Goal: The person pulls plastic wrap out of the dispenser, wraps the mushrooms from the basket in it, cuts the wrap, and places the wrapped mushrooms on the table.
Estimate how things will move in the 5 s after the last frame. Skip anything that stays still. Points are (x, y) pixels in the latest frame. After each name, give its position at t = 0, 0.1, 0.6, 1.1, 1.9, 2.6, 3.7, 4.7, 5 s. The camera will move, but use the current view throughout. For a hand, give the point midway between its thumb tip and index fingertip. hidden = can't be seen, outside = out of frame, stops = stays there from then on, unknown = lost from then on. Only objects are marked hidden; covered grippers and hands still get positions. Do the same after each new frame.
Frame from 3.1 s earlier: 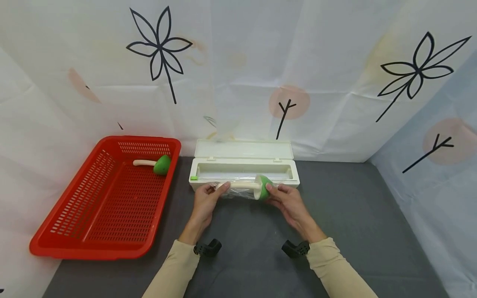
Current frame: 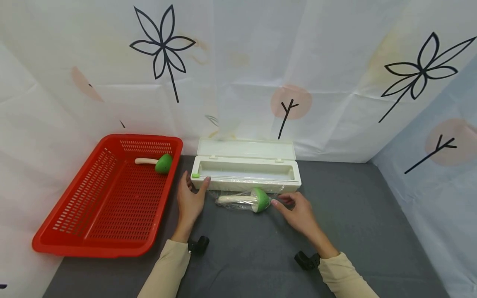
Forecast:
small green slide cutter: (196, 175) (196, 175) (196, 175) (203, 176) (206, 176) (205, 177) (211, 176) (221, 177) (222, 177)
left hand: (195, 176) (197, 174) (197, 174) (202, 175) (205, 178) stops
right hand: (275, 201) (274, 200) (246, 183) (240, 178) (225, 177) (213, 180) (212, 179) (219, 179) (221, 180)

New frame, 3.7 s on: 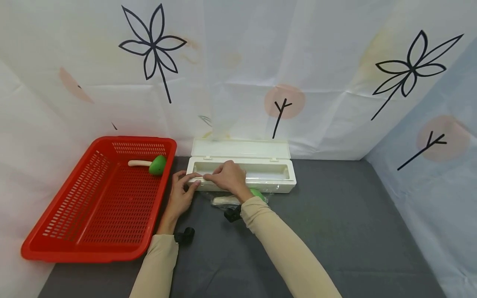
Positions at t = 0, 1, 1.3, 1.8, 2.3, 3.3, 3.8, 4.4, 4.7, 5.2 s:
small green slide cutter: (205, 177) (216, 178) (216, 177) (228, 178) (232, 178) (251, 178) (254, 178) (253, 178) (253, 179) (262, 178)
right hand: (207, 180) (214, 180) (216, 181) (226, 179) (230, 180) (243, 182) (248, 181) (251, 182) (250, 180) (257, 181)

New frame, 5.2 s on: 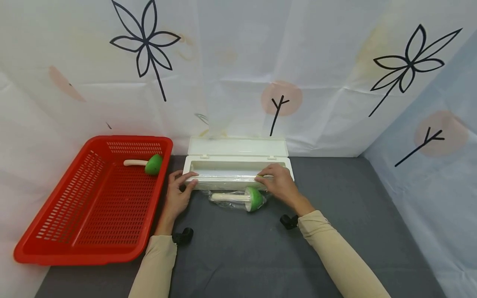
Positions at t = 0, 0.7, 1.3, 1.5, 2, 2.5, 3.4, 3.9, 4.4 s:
small green slide cutter: (259, 176) (266, 177) (266, 177) (266, 177) (266, 178) (268, 178) (282, 177) (287, 178) (289, 177)
left hand: (195, 179) (195, 179) (195, 179) (195, 179) (195, 179) (195, 179) (195, 179) (194, 177) (186, 187)
right hand: (255, 179) (264, 179) (264, 180) (263, 179) (276, 172) (276, 173) (287, 172) (290, 175) (268, 205)

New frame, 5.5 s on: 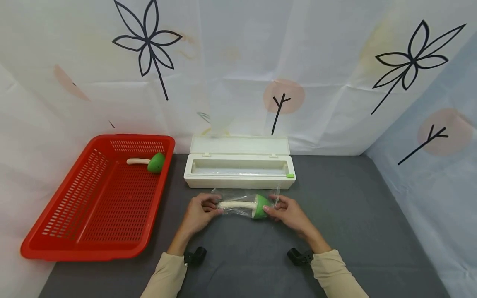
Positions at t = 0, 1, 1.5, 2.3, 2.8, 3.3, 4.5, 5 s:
green-capped toy mushroom in plastic wrap: (247, 205) (247, 202) (248, 200) (249, 207) (250, 213) (255, 214) (253, 214) (254, 208)
left hand: (220, 205) (225, 203) (231, 210) (230, 211) (237, 217) (243, 217) (240, 215) (238, 216)
right hand: (267, 203) (269, 199) (260, 202) (260, 205) (260, 209) (262, 211) (263, 214) (271, 207)

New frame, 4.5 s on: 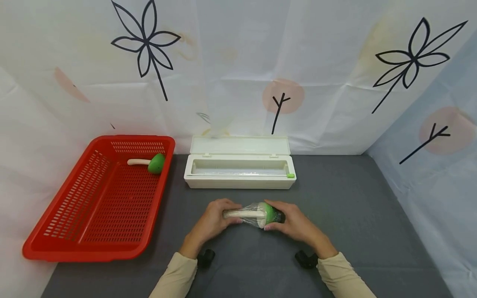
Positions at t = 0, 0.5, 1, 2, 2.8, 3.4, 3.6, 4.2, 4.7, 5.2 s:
green-capped toy mushroom in plastic wrap: (253, 214) (255, 207) (261, 203) (273, 213) (273, 217) (266, 214) (266, 213) (325, 209) (360, 192) (372, 179)
left hand: (240, 215) (238, 216) (246, 218) (267, 236) (242, 216) (217, 209) stops
right hand: (264, 214) (271, 207) (278, 197) (281, 197) (280, 196) (265, 235) (265, 239) (327, 232) (365, 214) (379, 200)

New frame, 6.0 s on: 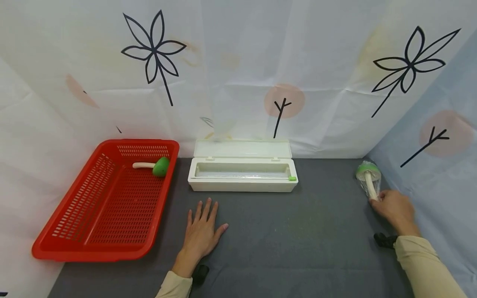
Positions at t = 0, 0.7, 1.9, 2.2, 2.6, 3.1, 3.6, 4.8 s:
clear plastic wrap: (242, 175) (242, 175) (242, 175) (242, 175) (242, 175) (245, 176) (244, 175) (244, 164)
right hand: (376, 203) (310, 211) (290, 178) (288, 177) (281, 177) (279, 181) (279, 178) (284, 158)

